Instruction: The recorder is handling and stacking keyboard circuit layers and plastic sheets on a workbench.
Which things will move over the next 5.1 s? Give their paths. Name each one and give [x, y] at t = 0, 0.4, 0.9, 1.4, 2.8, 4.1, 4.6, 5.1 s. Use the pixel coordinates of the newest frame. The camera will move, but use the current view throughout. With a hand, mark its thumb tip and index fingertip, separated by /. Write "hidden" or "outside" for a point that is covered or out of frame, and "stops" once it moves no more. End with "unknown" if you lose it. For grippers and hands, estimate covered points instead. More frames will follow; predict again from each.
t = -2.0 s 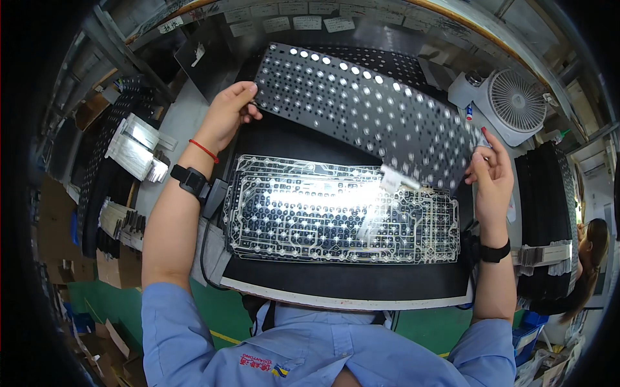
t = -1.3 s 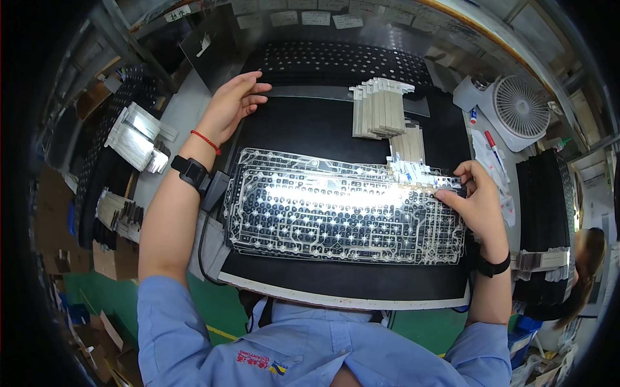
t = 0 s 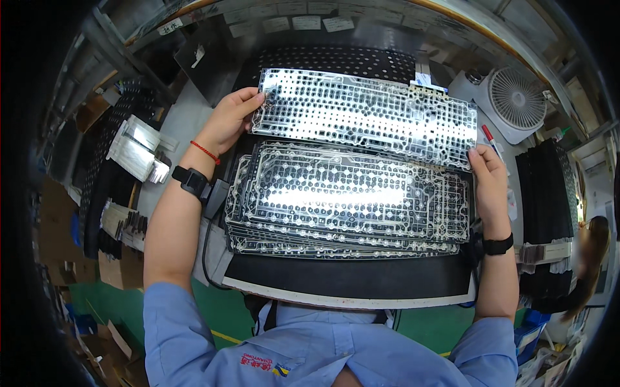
black-backed keyboard circuit sheet: [366, 113] [371, 116] [367, 131] [360, 97] [340, 63] stops
black-backed keyboard circuit sheet: [354, 192] [354, 192] [354, 192] [354, 192] [369, 145] [361, 148] [369, 145] [379, 140]
left hand: [263, 93]/[273, 96] [263, 94]/[271, 99] [258, 94]/[268, 84] [247, 85]/[256, 90] [274, 109]/[281, 110] [267, 85]/[272, 86] [365, 266]/[386, 258] [320, 102]/[333, 105]
right hand: [472, 150]/[465, 149] [478, 149]/[470, 148] [476, 152]/[477, 138] [477, 151]/[477, 135] [461, 158]/[462, 150] [468, 153]/[462, 151] stops

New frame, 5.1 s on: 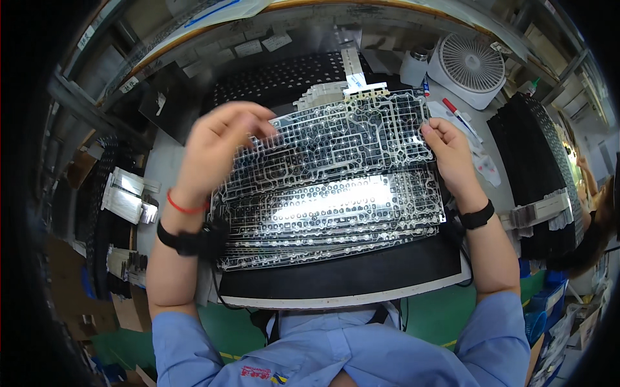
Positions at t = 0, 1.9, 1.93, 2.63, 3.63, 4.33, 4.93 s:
black-backed keyboard circuit sheet: [327, 142] [320, 113] [319, 113] [319, 94] [318, 93] [329, 110] [320, 110]
left hand: [252, 125]/[267, 123] [218, 127]/[223, 123] [218, 126]/[223, 122] [216, 124]/[222, 119] [214, 124]/[219, 119] [221, 125]/[227, 122] [211, 124]/[218, 116]
right hand: [424, 127]/[416, 128] [416, 136]/[417, 115] [416, 136]/[418, 113] unknown

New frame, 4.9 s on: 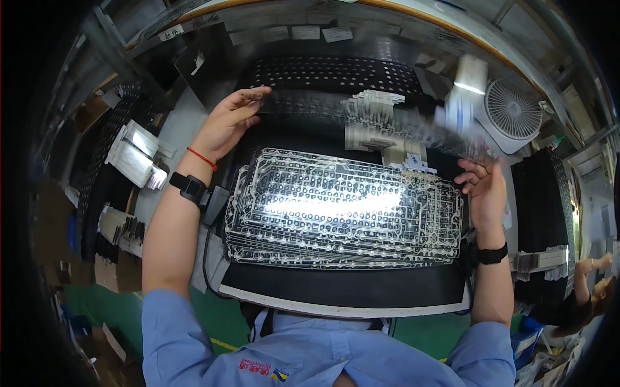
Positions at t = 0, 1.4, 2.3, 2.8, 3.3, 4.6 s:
black-backed keyboard circuit sheet: [376, 118] [334, 73] [334, 73] [334, 73] hidden hidden
black-backed keyboard circuit sheet: [349, 195] [359, 167] [366, 129] [366, 134] [337, 69] [337, 69]
black-backed keyboard circuit sheet: hidden hidden [352, 199] [352, 199] [352, 199] [367, 130]
left hand: [254, 98]/[263, 93] [264, 103]/[278, 107] [257, 101]/[265, 103] [260, 99]/[267, 100] [239, 84]/[249, 88] [265, 105]/[271, 108]
right hand: [489, 158]/[474, 160] [453, 173]/[452, 169] [476, 161]/[466, 162] [470, 167]/[476, 146] [457, 176]/[462, 152] [474, 159]/[466, 158]

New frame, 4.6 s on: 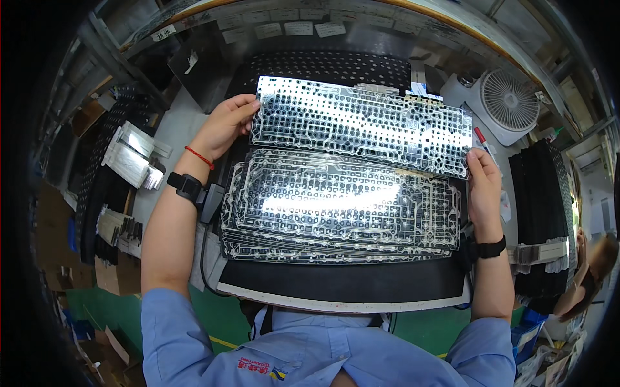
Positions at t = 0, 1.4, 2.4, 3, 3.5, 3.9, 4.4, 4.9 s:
black-backed keyboard circuit sheet: [361, 123] [375, 122] [357, 118] [367, 114] [372, 135] [357, 104] [327, 68] [327, 68]
black-backed keyboard circuit sheet: [344, 195] [344, 195] [344, 195] [344, 195] [344, 195] [344, 195] [348, 196] [357, 166]
left hand: [259, 102]/[265, 104] [256, 101]/[256, 109] [256, 101]/[259, 107] [244, 89]/[256, 97] [260, 101]/[267, 100] [247, 92]/[252, 102] [243, 92]/[256, 90] [267, 120]/[278, 114]
right hand: [471, 151]/[463, 150] [480, 140]/[475, 138] unknown

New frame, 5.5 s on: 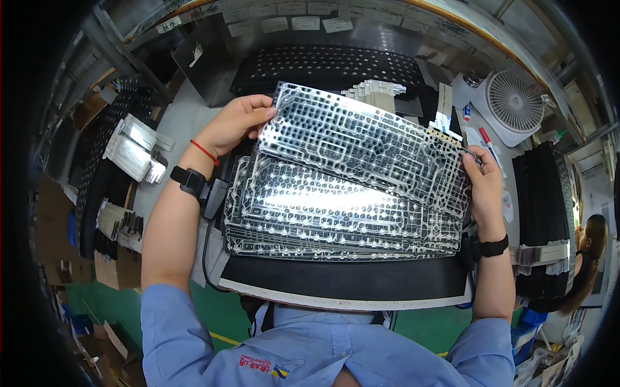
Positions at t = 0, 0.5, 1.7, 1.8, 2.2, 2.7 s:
black-backed keyboard circuit sheet: [363, 143] [371, 118] [338, 64] stops
black-backed keyboard circuit sheet: [341, 200] [341, 200] [341, 200] [354, 191] [364, 164] [363, 148]
left hand: [275, 110]/[281, 114] [259, 92]/[269, 93] [240, 83]/[249, 79] [247, 87]/[257, 83] [274, 112]/[284, 110] [273, 109]/[281, 113]
right hand: [467, 156]/[463, 149] [476, 155]/[468, 154] [448, 171]/[446, 163] [442, 177]/[442, 170] [458, 161]/[456, 158] [462, 159]/[458, 155]

